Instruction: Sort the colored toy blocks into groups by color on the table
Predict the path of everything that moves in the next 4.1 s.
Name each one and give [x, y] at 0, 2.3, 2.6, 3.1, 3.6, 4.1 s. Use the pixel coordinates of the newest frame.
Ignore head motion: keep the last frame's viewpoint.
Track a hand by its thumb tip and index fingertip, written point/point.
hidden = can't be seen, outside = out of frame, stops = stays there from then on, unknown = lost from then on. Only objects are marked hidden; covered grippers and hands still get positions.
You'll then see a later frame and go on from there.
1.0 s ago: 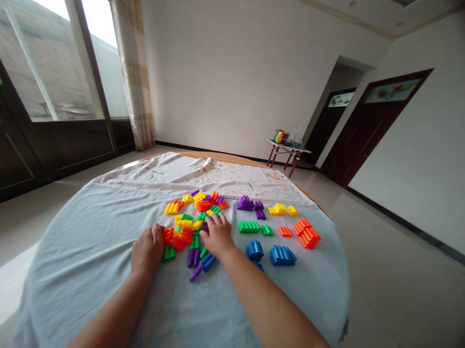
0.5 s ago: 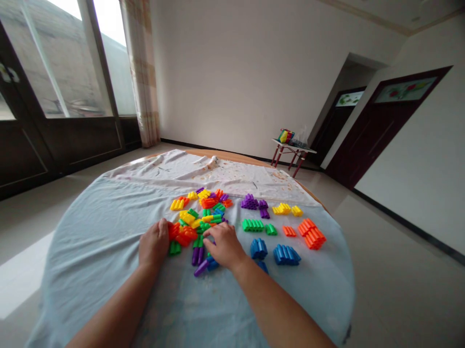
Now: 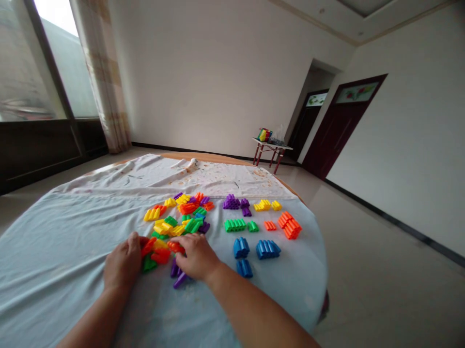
small orange block: [175, 246] hidden [272, 224] stops
purple double block: [175, 270] [175, 270] [175, 270] [175, 270] [176, 283] [179, 278]
green double block: [179, 250] [179, 250] [179, 250] [179, 250] [177, 266] [172, 254]
right hand: [178, 255]/[171, 242] [264, 220]/[257, 216] [201, 264]/[194, 257] [181, 295]/[178, 283] [184, 285]/[174, 278] [178, 288]/[176, 274]

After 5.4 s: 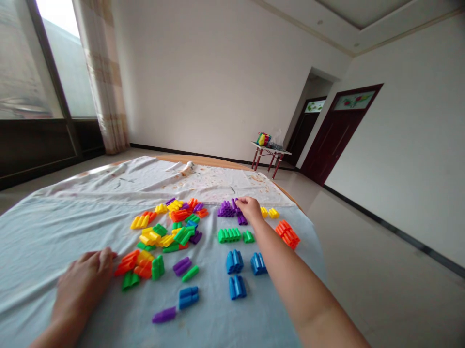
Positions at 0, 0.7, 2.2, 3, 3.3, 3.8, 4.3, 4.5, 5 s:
purple double block: [235, 205] [234, 208] [235, 211] [238, 208] [234, 216] [230, 221] stops
right hand: [237, 203]/[236, 202] [237, 206]/[235, 209] [239, 212]/[236, 211] [241, 213]/[239, 203] [239, 223]/[232, 214] [233, 226]/[227, 218] [225, 227]/[224, 222] [229, 225]/[229, 219] [231, 224]/[228, 223]

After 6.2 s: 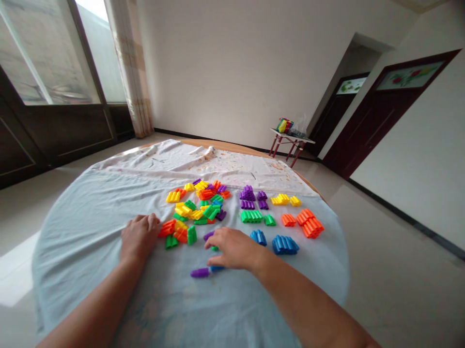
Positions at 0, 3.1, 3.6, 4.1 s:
blue double block: [217, 267] [294, 241] stops
right hand: [207, 265]/[204, 252] [307, 248]/[295, 236] [300, 250]/[293, 236] [304, 246]/[299, 233]

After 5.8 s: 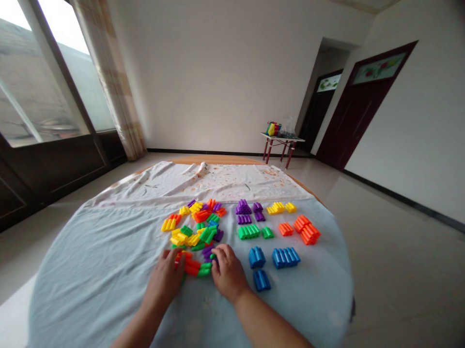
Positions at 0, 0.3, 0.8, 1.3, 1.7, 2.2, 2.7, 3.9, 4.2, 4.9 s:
green double block: [205, 270] [220, 278] stops
orange triple block: hidden [195, 259] [195, 259] [194, 265] [204, 257] [203, 273] [199, 275] [286, 223] [286, 224] [285, 227]
right hand: [216, 264]/[210, 252] [225, 261]/[215, 249] [192, 288]/[189, 266] [195, 281]/[198, 267] [208, 275]/[207, 249] [199, 286]/[202, 266] [201, 288]/[196, 267] [292, 227]/[282, 222] [281, 224]/[268, 215] [188, 301]/[187, 282]

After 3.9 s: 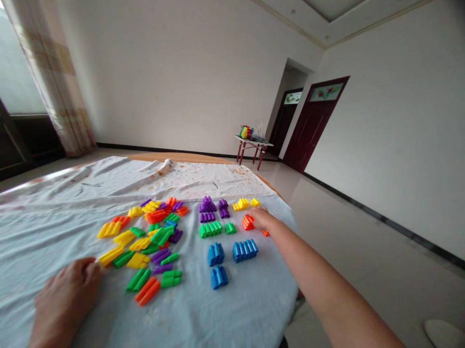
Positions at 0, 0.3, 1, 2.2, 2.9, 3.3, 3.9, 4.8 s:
green triple block: [163, 236] [163, 236] [163, 236] [154, 274] [165, 272] [165, 272] [209, 227] [231, 227]
left hand: [93, 262]/[94, 265] [94, 263]/[97, 264] [92, 267]/[98, 266] [95, 268]/[104, 272] stops
right hand: [254, 222]/[245, 219] [242, 219]/[231, 212] [121, 323]/[124, 299] [148, 283]/[149, 266] [168, 277]/[146, 267] [173, 276]/[156, 267] [211, 235]/[205, 222] [237, 230]/[228, 224]

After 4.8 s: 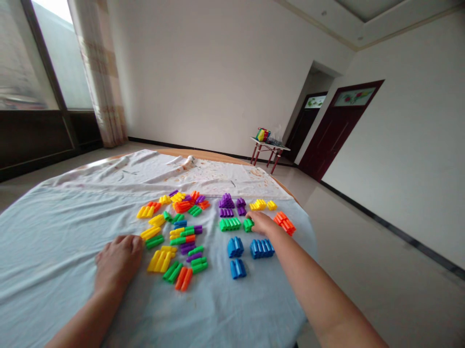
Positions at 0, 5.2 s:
right hand: [255, 228]/[246, 220] [245, 208]/[240, 202]

